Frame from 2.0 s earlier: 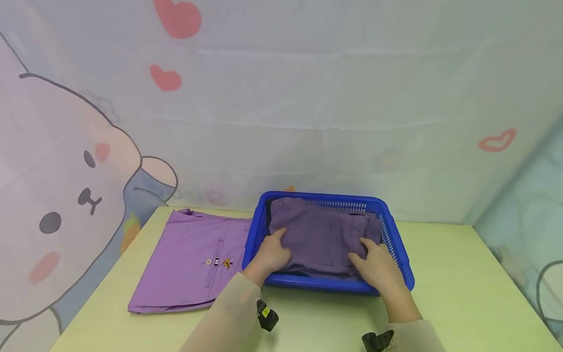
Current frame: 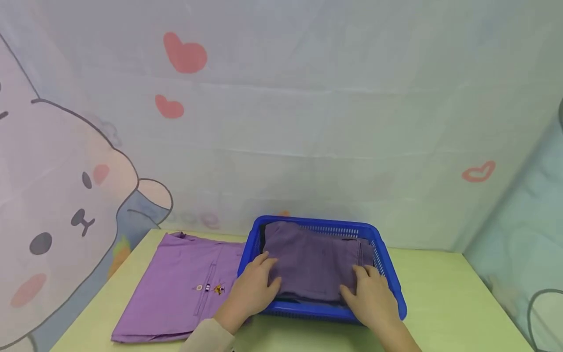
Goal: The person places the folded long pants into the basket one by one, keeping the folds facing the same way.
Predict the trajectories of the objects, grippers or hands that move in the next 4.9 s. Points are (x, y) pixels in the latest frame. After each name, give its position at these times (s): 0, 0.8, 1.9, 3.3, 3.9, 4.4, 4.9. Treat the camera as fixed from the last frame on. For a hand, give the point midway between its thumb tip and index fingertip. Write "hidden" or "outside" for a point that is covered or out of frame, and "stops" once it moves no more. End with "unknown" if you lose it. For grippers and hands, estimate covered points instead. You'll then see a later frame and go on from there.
left hand: (278, 262) (272, 266) (255, 259) (233, 261) (223, 265) (216, 267) (202, 269)
right hand: (341, 271) (331, 274) (311, 273) (285, 290) (270, 307) (260, 320) (247, 326)

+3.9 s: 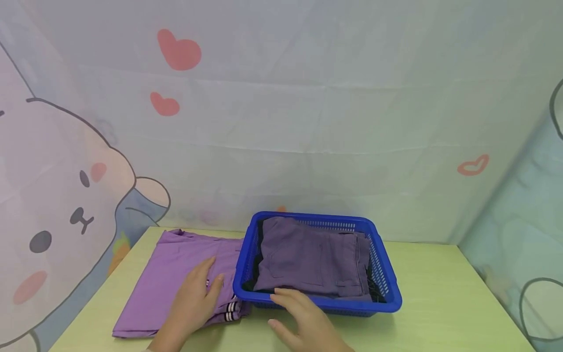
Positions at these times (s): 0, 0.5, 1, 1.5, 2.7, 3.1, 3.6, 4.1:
left hand: (222, 260) (215, 262) (201, 265) (193, 268) (155, 295) (146, 298) (139, 298) (147, 301)
right hand: (268, 300) (259, 313) (247, 319) (243, 316) (246, 315) (244, 310) (241, 303) (228, 294)

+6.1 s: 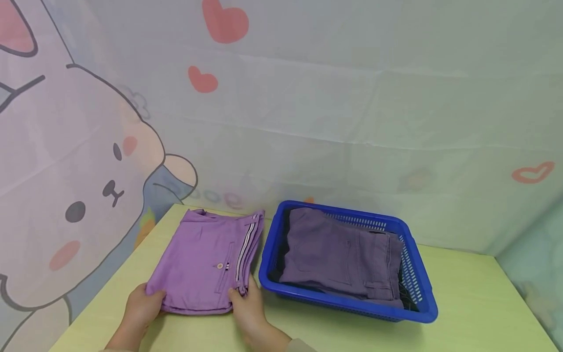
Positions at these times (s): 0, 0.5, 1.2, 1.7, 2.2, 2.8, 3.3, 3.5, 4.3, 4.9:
folded light purple pants with striped waistband: (209, 263) (208, 262) (204, 263) (202, 264) (199, 260) (198, 255) (195, 253) (195, 252) (199, 251) (203, 250)
left hand: (164, 280) (166, 277) (172, 274) (169, 274) (164, 269) (160, 262) (158, 259) (158, 258) (159, 256) (161, 254)

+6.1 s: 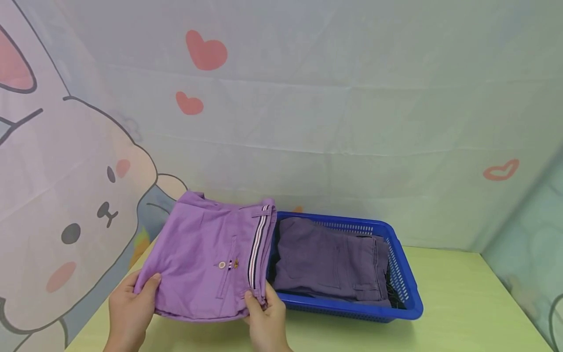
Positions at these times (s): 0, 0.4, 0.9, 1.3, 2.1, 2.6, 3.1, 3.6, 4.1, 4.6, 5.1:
folded light purple pants with striped waistband: (208, 260) (214, 259) (218, 258) (223, 258) (236, 258) (244, 258) (252, 256) (258, 257) (266, 257) (276, 256) (290, 256)
left hand: (165, 265) (169, 264) (175, 262) (180, 260) (191, 257) (198, 257) (206, 258) (212, 257) (219, 259) (226, 260) (240, 257)
right hand: (248, 276) (254, 276) (260, 276) (265, 276) (277, 276) (286, 275) (296, 275) (302, 273) (310, 271) (319, 270) (332, 268)

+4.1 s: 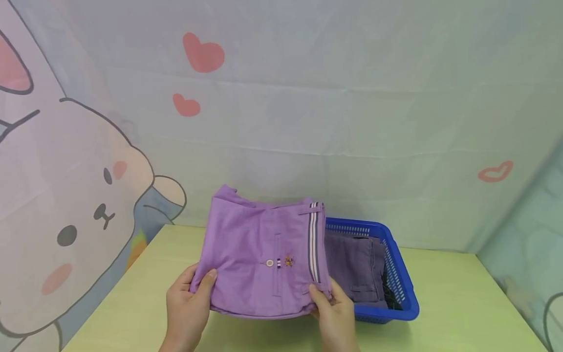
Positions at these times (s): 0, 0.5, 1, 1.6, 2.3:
folded light purple pants with striped waistband: (264, 258) (273, 257) (288, 257) (297, 260) (310, 258)
left hand: (216, 261) (224, 261) (238, 259) (250, 258) (263, 256)
right hand: (308, 272) (317, 271) (329, 269) (339, 271) (354, 273)

